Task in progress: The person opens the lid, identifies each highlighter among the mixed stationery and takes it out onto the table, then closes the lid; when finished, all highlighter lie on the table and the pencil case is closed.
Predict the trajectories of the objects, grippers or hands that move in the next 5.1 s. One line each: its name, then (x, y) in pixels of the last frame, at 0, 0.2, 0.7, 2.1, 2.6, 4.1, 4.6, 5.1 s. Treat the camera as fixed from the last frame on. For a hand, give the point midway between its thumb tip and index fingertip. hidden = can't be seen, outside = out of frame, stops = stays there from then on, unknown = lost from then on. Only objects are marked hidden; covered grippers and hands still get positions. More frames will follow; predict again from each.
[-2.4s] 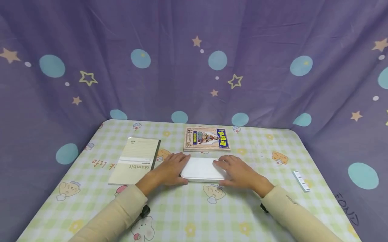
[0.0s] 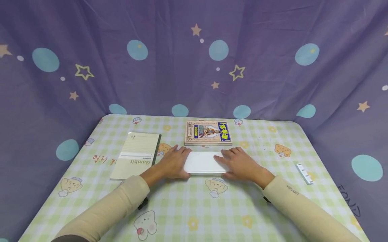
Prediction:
right hand: (214, 166) (214, 164) (219, 163) (227, 137) (227, 137) (217, 156) stops

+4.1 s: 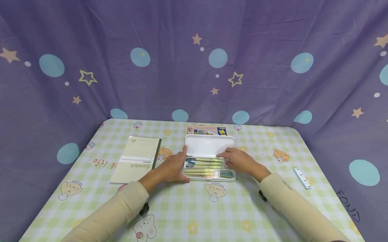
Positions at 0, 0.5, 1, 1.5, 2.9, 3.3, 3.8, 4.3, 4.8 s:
pale yellow highlighter: (210, 160) (209, 160) (209, 160) (210, 159) (225, 159) (236, 159) (246, 159) (248, 161) (250, 161)
right hand: (217, 160) (216, 161) (216, 160) (218, 160) (230, 160) (241, 160) (253, 160) (256, 161) (258, 160)

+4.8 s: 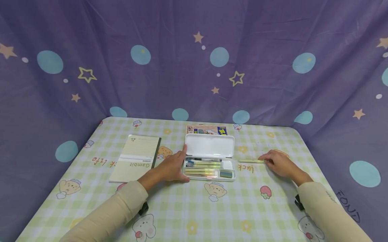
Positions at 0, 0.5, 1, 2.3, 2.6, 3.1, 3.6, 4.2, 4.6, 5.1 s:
pale yellow highlighter: (207, 163) (207, 163) (207, 163) (207, 163) (207, 163) (207, 163) (207, 163) (208, 163) (209, 161) (217, 160)
right hand: (258, 160) (258, 161) (253, 158) (217, 160) (213, 162) (211, 163) (211, 164) (212, 163) (214, 162) (221, 162)

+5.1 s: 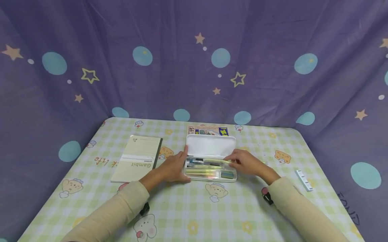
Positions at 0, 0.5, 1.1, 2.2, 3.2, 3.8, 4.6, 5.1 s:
pale yellow highlighter: (218, 161) (227, 160) (244, 161) (253, 165) (252, 166) hidden hidden (255, 168)
right hand: (222, 162) (231, 162) (248, 164) (257, 166) (254, 165) (237, 162) (219, 164) (212, 167)

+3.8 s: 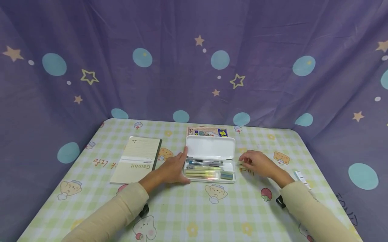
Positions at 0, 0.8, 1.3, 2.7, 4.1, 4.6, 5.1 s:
pale yellow highlighter: (208, 168) (208, 168) (208, 168) (215, 163) (246, 162) (249, 161) (252, 162)
right hand: (236, 163) (219, 165) (211, 168) (219, 164) (251, 162) (254, 160) (255, 161)

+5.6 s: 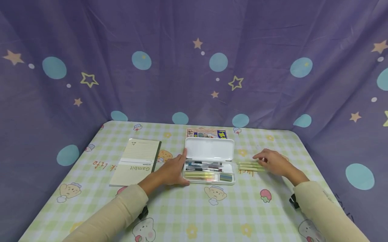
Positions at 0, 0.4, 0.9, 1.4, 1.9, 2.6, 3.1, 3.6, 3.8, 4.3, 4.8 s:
pale yellow highlighter: (199, 173) (199, 173) (199, 173) (199, 173) (199, 173) (199, 173) (199, 174) (200, 173) (202, 172) (211, 168) (222, 165)
right hand: (251, 160) (243, 162) (231, 164) (218, 167) (209, 171) (203, 174) (203, 174) (205, 173) (208, 171) (216, 168) (228, 165)

